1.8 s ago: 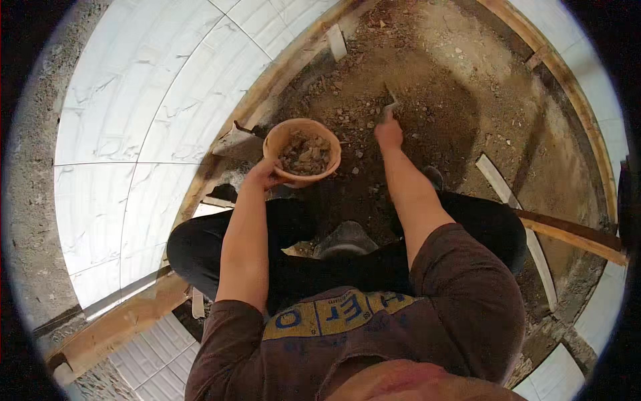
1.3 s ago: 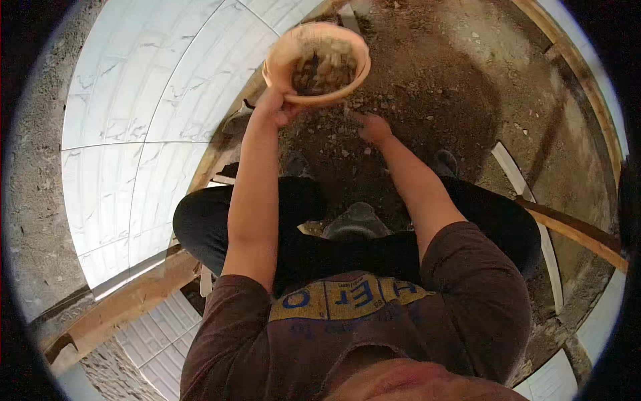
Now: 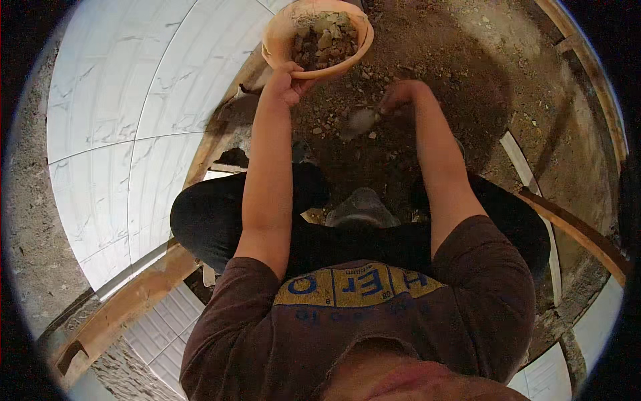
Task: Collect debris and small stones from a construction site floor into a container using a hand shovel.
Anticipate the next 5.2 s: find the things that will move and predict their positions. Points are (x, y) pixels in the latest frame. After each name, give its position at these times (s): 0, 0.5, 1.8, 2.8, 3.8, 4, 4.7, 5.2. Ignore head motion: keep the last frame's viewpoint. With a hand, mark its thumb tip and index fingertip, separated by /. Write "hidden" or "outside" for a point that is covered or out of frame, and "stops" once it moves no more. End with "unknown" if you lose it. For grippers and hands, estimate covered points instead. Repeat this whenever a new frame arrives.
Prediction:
orange plastic bucket: (317, 39) (316, 52) (324, 89) (307, 97) (314, 95) (321, 98) (330, 107) (331, 107)
metal hand trowel: (365, 120) (362, 81) (384, 78) (376, 74) (396, 62) (421, 74) (380, 124) (400, 119)
left hand: (296, 64)/(297, 66) (297, 74)/(296, 77) (318, 67)/(305, 54) (279, 101)/(280, 108) (301, 78)/(291, 87) (316, 81)/(306, 73) (338, 89)/(328, 73) (338, 87)/(327, 73)
right hand: (381, 113)/(378, 109) (376, 89)/(377, 85) (379, 102)/(383, 96) (386, 91)/(388, 93) (407, 81)/(411, 79) (416, 99)/(424, 96) (368, 146)/(380, 133) (372, 142)/(388, 135)

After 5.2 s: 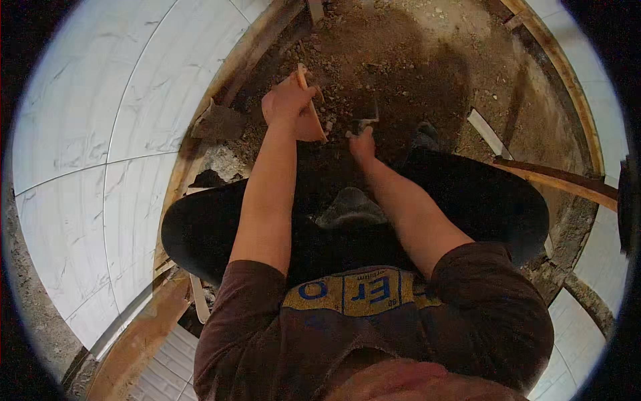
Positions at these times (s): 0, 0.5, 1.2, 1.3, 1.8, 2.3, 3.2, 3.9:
orange plastic bucket: (306, 110) (307, 109) (303, 108) (303, 108) (273, 108) (281, 99) (311, 77) (303, 84)
metal hand trowel: (371, 114) (363, 105) (330, 139) (318, 123) (333, 95) (327, 77) (346, 46) (325, 45)
left hand: (313, 89)/(298, 77) (311, 88)/(299, 75) (304, 88)/(288, 76) (298, 87)/(284, 77) (250, 115)/(247, 115) (262, 119)/(265, 124) (301, 102)/(305, 107) (299, 107)/(305, 108)
right hand: (347, 142)/(361, 132) (355, 126)/(362, 114) (315, 157)/(328, 150) (316, 163)/(327, 151) (331, 124)/(336, 110) (317, 88)/(331, 88) (340, 75)/(353, 62) (339, 78)/(346, 64)

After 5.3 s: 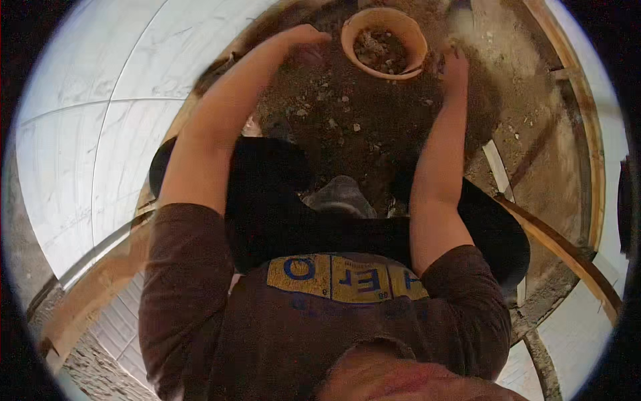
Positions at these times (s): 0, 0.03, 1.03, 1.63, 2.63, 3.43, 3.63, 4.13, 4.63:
metal hand trowel: (457, 30) (456, 24) (328, 81) (321, 86) (325, 91) (335, 87) (332, 91) (330, 114) (350, 98)
left hand: (327, 40)/(322, 43) (321, 38)/(317, 41) (191, 80)/(183, 68) (206, 62)/(201, 49) (222, 66)/(215, 59) (226, 63)/(216, 56) (232, 61)/(221, 52) (242, 61)/(228, 54) (243, 64)/(232, 50)
right hand: (439, 46)/(446, 50) (438, 43)/(444, 45) (331, 103)/(330, 85) (337, 108)/(332, 90) (335, 110)/(331, 93) (346, 110)/(342, 94) (347, 118)/(341, 103) (347, 134)/(340, 121) (386, 113)/(373, 105)

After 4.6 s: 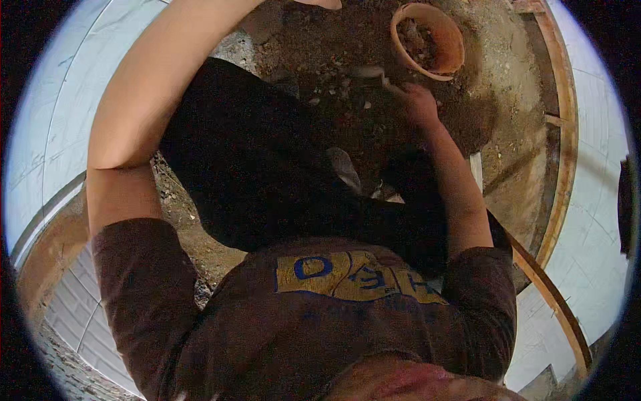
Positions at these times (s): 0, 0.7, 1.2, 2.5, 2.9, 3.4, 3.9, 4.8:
metal hand trowel: (373, 75) (378, 84) (369, 90) (493, 67) (467, 43) (339, 24) (285, 55) (334, 46)
left hand: (341, 3)/outside (351, 5)/outside (355, 15)/outside (316, 0)/outside (383, 11)/outside (342, 46)/(325, 45) (288, 86)/(284, 86) (347, 60)/(345, 62)
right hand: (404, 101)/(393, 90) (389, 108)/(391, 99) (371, 111)/(377, 103) (492, 88)/(495, 86) (476, 48)/(470, 37) (414, 47)/(409, 35) (447, 59)/(456, 69) (434, 62)/(431, 66)

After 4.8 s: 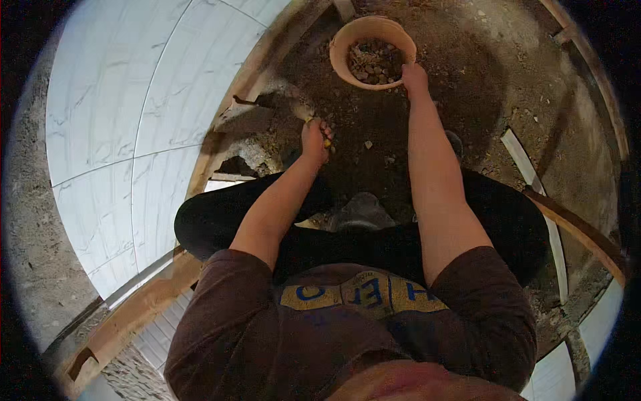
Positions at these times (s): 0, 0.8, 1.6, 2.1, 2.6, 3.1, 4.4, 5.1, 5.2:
metal hand trowel: (304, 112) (323, 147) (367, 117) (381, 122) (358, 125) (324, 130) (328, 122) (317, 85) (312, 67)
left hand: (321, 118)/(322, 119) (307, 157)/(302, 149) (369, 132)/(361, 132) (374, 140)/(366, 141) (347, 137)/(338, 137) (316, 144)/(308, 144) (337, 126)/(331, 131) (321, 98)/(328, 102) (323, 87)/(325, 90)
right hand: (403, 66)/(406, 71) (434, 54)/(430, 54) (435, 63)/(433, 63) (432, 59)/(428, 59) (436, 60)/(432, 60) (437, 64)/(434, 65) (432, 67)/(432, 68) (429, 63)/(425, 65) (428, 63)/(424, 66)

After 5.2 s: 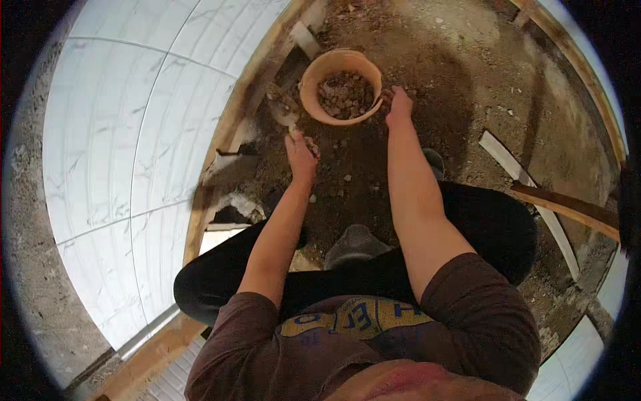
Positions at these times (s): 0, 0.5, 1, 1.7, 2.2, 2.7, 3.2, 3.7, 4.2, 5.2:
orange plastic bucket: (340, 88) (340, 88) (340, 88) (340, 88) (342, 95) (334, 87) (323, 106) (320, 116) (320, 116) (325, 109)
metal hand trowel: (285, 112) (316, 102) (280, 44) outside (440, 19) (395, 33) (390, 28) (392, 45) (389, 41) (376, 43)
gray plastic seat container: (356, 248) (356, 248) (356, 248) (356, 248) (356, 248) (356, 248) (356, 248) (353, 245) (360, 237) (347, 205)
left hand: (298, 131)/(302, 132) (327, 123)/(315, 123) (294, 74)/(296, 71) (310, 97)/(287, 92) (319, 120)/(308, 114) (305, 109)/(304, 106) (292, 119)/(290, 115) (364, 242)/(361, 234) (379, 223)/(371, 211) (302, 130)/(297, 130)
right hand: (396, 86)/(393, 89) (413, 88)/(408, 87) (297, 82)/(298, 79) outside (442, 33)/(448, 32) (405, 50)/(407, 45) (398, 44)/(401, 39) (396, 51)/(398, 49) (397, 46)/(398, 44) (393, 53)/(391, 53)

